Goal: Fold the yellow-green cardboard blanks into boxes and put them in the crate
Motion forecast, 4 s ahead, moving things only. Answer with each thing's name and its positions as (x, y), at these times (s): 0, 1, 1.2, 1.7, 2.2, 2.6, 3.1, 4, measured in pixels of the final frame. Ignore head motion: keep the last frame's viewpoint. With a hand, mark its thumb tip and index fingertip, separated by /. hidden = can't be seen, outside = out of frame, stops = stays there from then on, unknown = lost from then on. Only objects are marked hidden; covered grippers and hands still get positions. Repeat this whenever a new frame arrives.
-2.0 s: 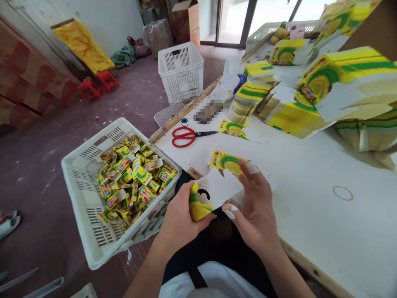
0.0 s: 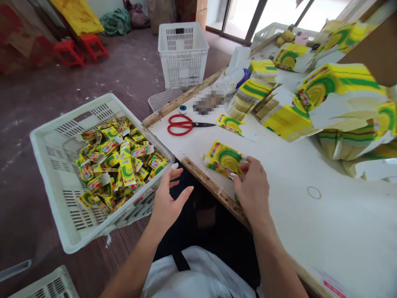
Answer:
yellow-green cardboard box: (226, 158) (177, 187) (180, 190) (188, 184) (196, 192) (204, 207) (196, 193) (139, 164)
left hand: (191, 186)/(178, 167) (151, 186)/(184, 162) (156, 185)/(191, 173) (173, 186)/(184, 180) (200, 216)/(189, 176) (203, 215)/(206, 190) (193, 204)/(192, 184) (170, 174)/(129, 152)
right hand: (237, 174)/(239, 159) (191, 209)/(200, 179) (190, 211)/(197, 179) (202, 197)/(194, 193) (211, 202)/(194, 206) (207, 196)/(197, 175) (202, 202)/(200, 173) (237, 174)/(238, 157)

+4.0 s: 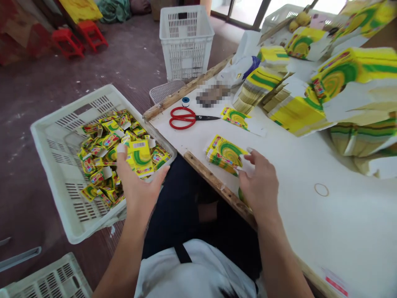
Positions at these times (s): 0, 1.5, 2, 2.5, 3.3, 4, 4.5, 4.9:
yellow-green cardboard box: (227, 154) (177, 180) (183, 182) (191, 179) (195, 179) (213, 198) (208, 194) (198, 186)
left hand: (172, 168)/(130, 145) (158, 174)/(186, 169) unknown
right hand: (242, 169)/(243, 152) (187, 212)/(199, 187) (196, 201)/(207, 183) (194, 200)/(199, 182) (216, 192)/(196, 194) (214, 186)/(205, 164) (208, 189)/(202, 166) (209, 194)/(195, 179)

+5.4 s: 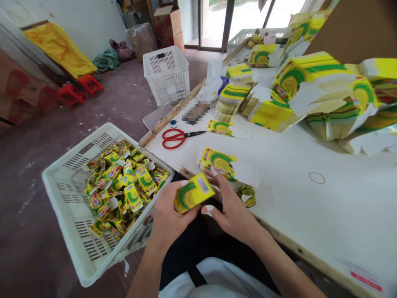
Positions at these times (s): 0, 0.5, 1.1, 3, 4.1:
yellow-green cardboard box: (194, 193) (150, 181) stops
yellow-green cardboard box: (218, 162) (218, 162) (217, 164) (179, 195) (203, 212)
left hand: (193, 199)/(182, 183) (157, 185)/(139, 177) (175, 192)/(168, 183) (177, 198)/(186, 187) (205, 215)/(204, 197)
right hand: (206, 202)/(207, 173) (270, 201)/(261, 203) (232, 176)/(229, 164) (197, 207)/(189, 201) (203, 196)/(192, 177)

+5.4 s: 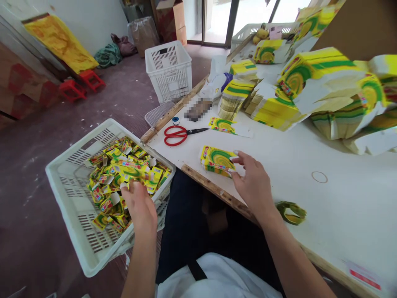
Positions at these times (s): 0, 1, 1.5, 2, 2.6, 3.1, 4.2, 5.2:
yellow-green cardboard box: (220, 159) (175, 200) (189, 183) (202, 195) (200, 198) (199, 195) (121, 186) (121, 186)
yellow-green cardboard box: hidden (217, 159) (217, 159) (217, 159) (217, 159) (217, 159) (220, 159) (188, 188)
right hand: (230, 172)/(229, 156) (196, 219)/(185, 197) (222, 185)/(204, 183) (210, 190)/(216, 161) (199, 201)/(188, 178) (213, 199)/(199, 196) (230, 174)/(238, 156) (201, 199)/(195, 192)

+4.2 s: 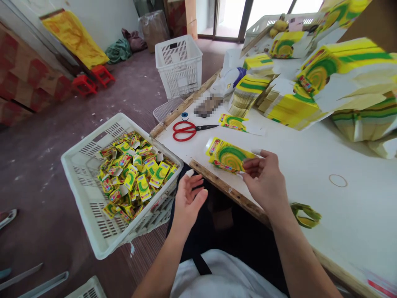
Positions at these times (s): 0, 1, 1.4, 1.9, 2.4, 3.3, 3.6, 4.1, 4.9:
yellow-green cardboard box: (231, 156) (200, 181) (205, 176) (214, 189) (211, 190) (153, 165) stops
yellow-green cardboard box: hidden (229, 156) (229, 156) (229, 156) (229, 156) (230, 156) (230, 156) (181, 186) (204, 190)
left hand: (204, 189)/(193, 173) (190, 184)/(196, 178) (196, 197)/(172, 164) (215, 202)/(207, 180) (208, 199)/(201, 176) (170, 172)/(136, 166) (187, 177)/(168, 167) (168, 174)/(188, 174) (211, 205)/(194, 169)
right hand: (239, 172)/(249, 154) (210, 194)/(203, 187) (230, 183)/(212, 186) (214, 181)/(205, 166) (218, 193)/(203, 174) (243, 170)/(242, 153) (243, 170)/(243, 156) (199, 211)/(197, 182) (220, 193)/(202, 193)

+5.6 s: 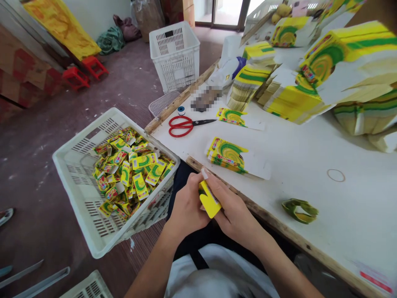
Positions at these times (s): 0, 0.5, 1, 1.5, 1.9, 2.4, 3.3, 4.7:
yellow-green cardboard box: (210, 199) (204, 193) (145, 165) (137, 177) stops
yellow-green cardboard box: (227, 154) (227, 154) (227, 154) (231, 154) (182, 190) (189, 190) (204, 178) (212, 190)
left hand: (211, 202)/(209, 177) (205, 204)/(201, 183) (168, 175)/(136, 164) (195, 185)/(178, 169) (178, 180)/(192, 172) (185, 186)/(200, 165) (178, 182)/(180, 171) (210, 198)/(204, 177)
right hand: (207, 201)/(199, 170) (220, 199)/(202, 189) (224, 174)/(230, 152) (240, 171)/(250, 152) (202, 211)/(206, 178) (202, 201)/(212, 178) (230, 184)/(212, 178) (219, 193)/(205, 173)

